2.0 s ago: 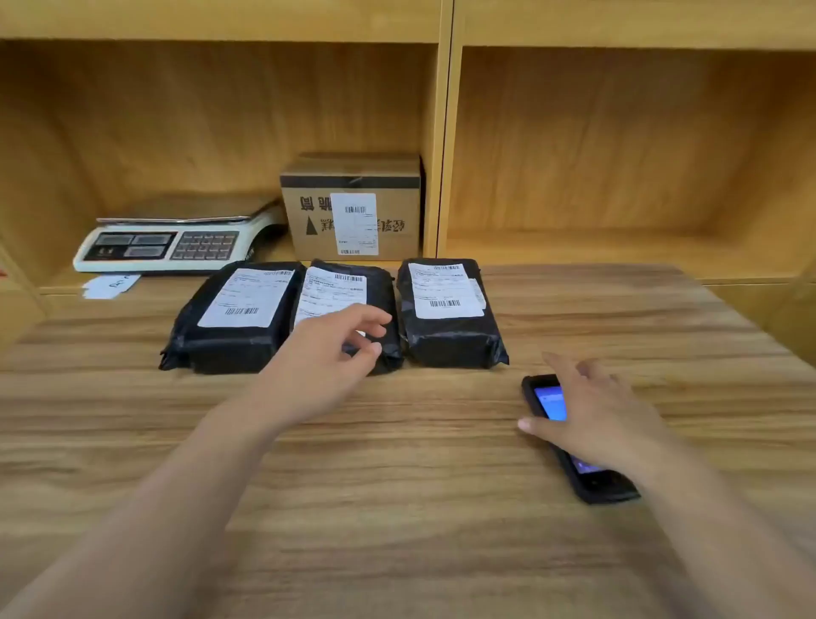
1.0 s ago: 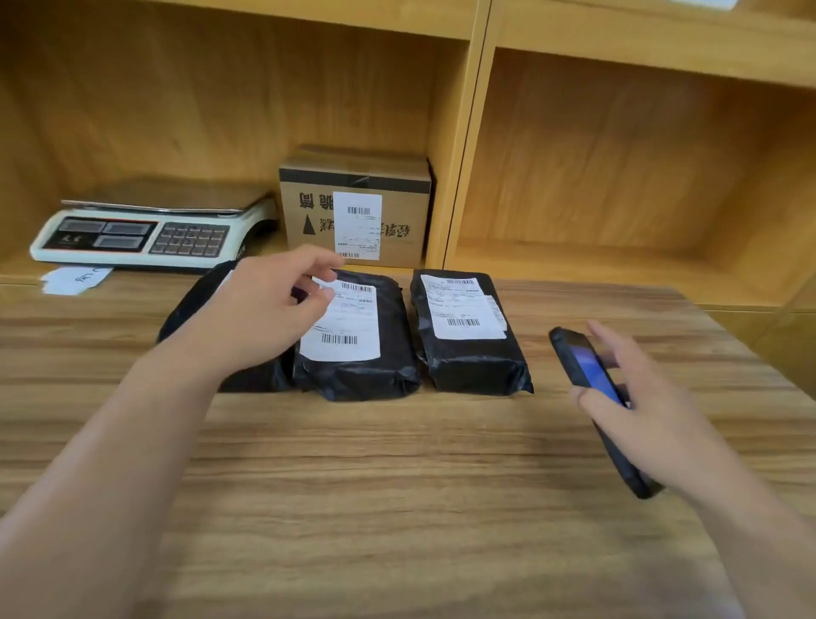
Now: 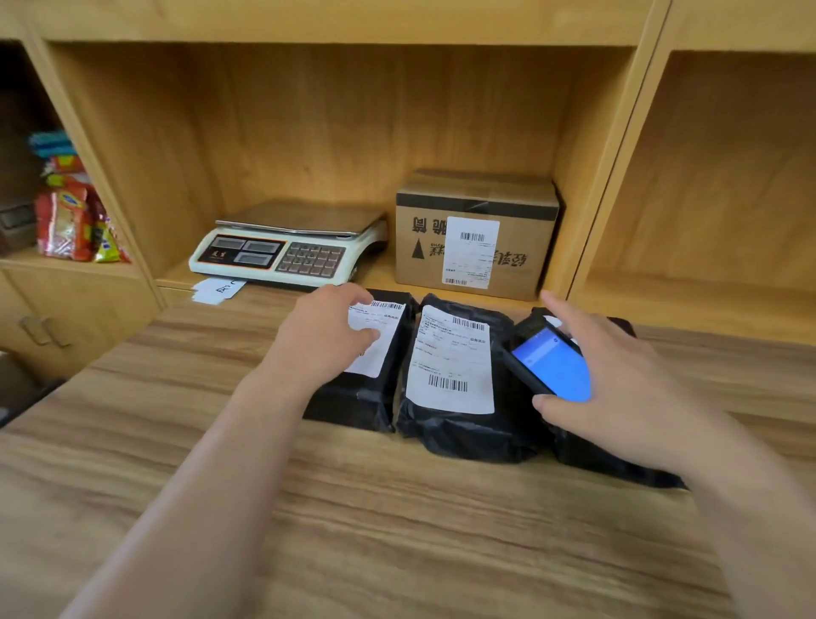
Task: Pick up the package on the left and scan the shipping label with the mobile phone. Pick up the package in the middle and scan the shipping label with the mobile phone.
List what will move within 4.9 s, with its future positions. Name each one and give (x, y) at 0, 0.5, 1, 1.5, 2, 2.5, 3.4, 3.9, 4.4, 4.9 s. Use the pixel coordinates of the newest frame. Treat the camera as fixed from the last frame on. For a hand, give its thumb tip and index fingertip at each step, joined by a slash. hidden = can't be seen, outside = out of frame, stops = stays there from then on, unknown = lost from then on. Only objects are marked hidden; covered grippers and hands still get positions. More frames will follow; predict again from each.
black package with white label: (353, 356) (353, 356) (350, 355) (331, 334) (352, 250) (367, 274) (356, 272) (355, 305) (343, 361) (359, 376)
black mobile phone with blue screen: (570, 380) (566, 385) (572, 389) (574, 390) (557, 397) (507, 432) (521, 413) (535, 404) (581, 381) (606, 369)
left hand: (376, 329)/(371, 298) (342, 332)/(333, 295) (331, 327)/(327, 346) (304, 304)/(287, 317) (304, 263)/(285, 264) (331, 264)/(312, 265) (333, 264)/(313, 261) (319, 282)/(314, 270) (305, 328)/(320, 320) (372, 315)/(386, 285)
right hand: (537, 398)/(544, 287) (533, 405)/(543, 292) (535, 409)/(545, 292) (535, 405)/(547, 288) (517, 408)/(531, 284) (468, 450)/(473, 315) (485, 423)/(495, 307) (499, 418)/(513, 297) (541, 396)/(557, 273) (564, 386)/(579, 263)

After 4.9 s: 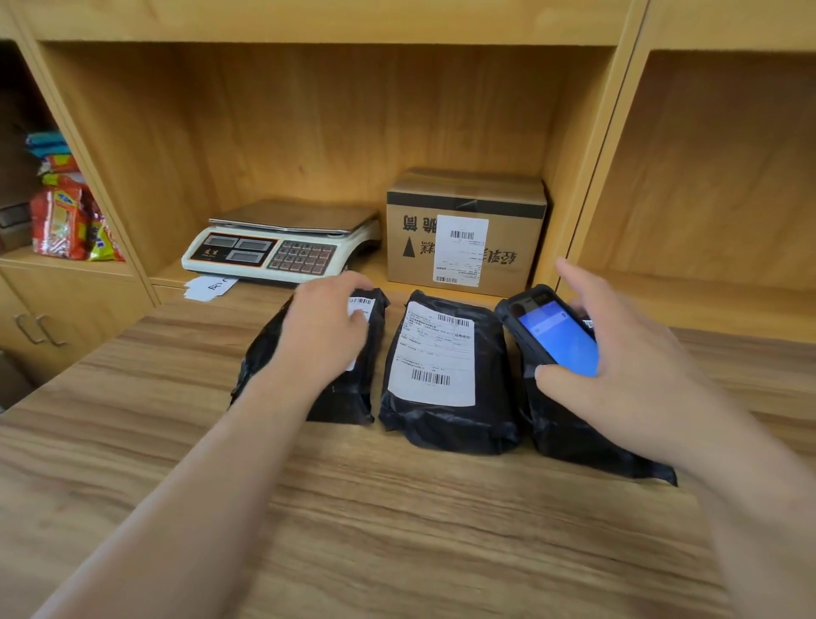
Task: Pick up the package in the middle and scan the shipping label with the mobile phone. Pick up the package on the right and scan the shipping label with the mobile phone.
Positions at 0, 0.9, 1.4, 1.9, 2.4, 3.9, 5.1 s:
black package with white label: (445, 370) (453, 377) (450, 325) (406, 243) (394, 236) (442, 372) (426, 364)
black mobile phone with blue screen: (571, 356) (581, 355) (583, 350) (566, 361) (547, 394) (591, 350) (703, 365)
left hand: (357, 308)/(371, 279) (407, 340)/(417, 338) (414, 315)/(423, 281) (372, 266)/(367, 214) (360, 259)/(352, 209) (406, 348)/(412, 306) (527, 343)/(519, 286)
right hand: (536, 375)/(551, 255) (544, 368)/(561, 246) (543, 368)/(568, 239) (535, 384)/(543, 256) (522, 422)/(500, 297) (554, 376)/(573, 243) (660, 384)/(702, 233)

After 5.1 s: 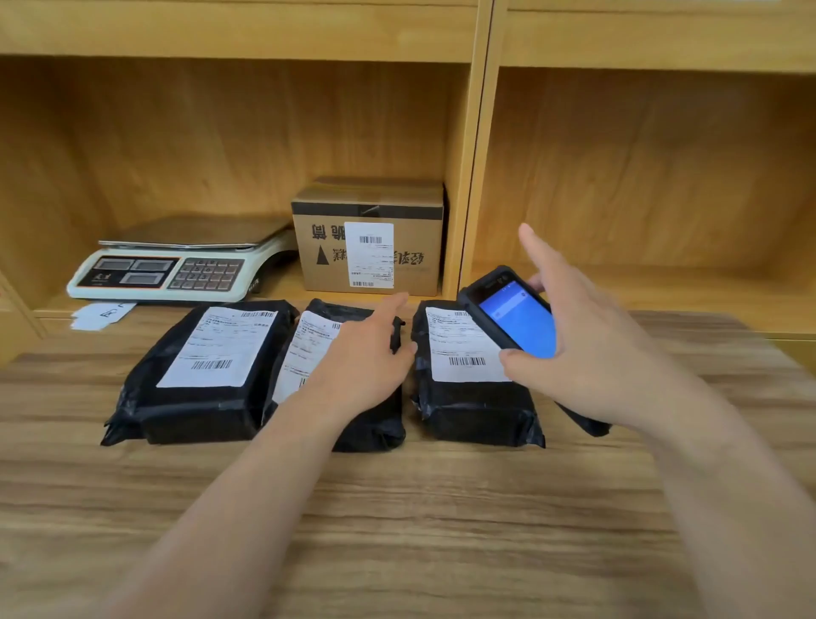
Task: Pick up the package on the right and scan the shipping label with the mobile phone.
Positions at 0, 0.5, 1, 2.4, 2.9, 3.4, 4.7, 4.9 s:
black package with white label: (472, 370) (474, 369) (485, 360) (417, 306) (431, 349) (464, 357) (460, 374) (462, 379)
black mobile phone with blue screen: (533, 340) (560, 380) (588, 389) (561, 572) (576, 566) (602, 514) (621, 473) (622, 475)
left hand: (413, 337)/(404, 284) (443, 349)/(444, 329) (434, 341)/(444, 314) (343, 329)/(358, 282) (360, 346)/(377, 304) (406, 345)/(418, 311) (398, 339)/(413, 319) (411, 346)/(425, 314)
right hand: (504, 360)/(522, 227) (532, 399)/(545, 274) (557, 404)/(575, 275) (516, 578)/(529, 387) (527, 572)/(547, 375) (557, 524)/(596, 349) (578, 478)/(626, 335) (582, 485)/(629, 348)

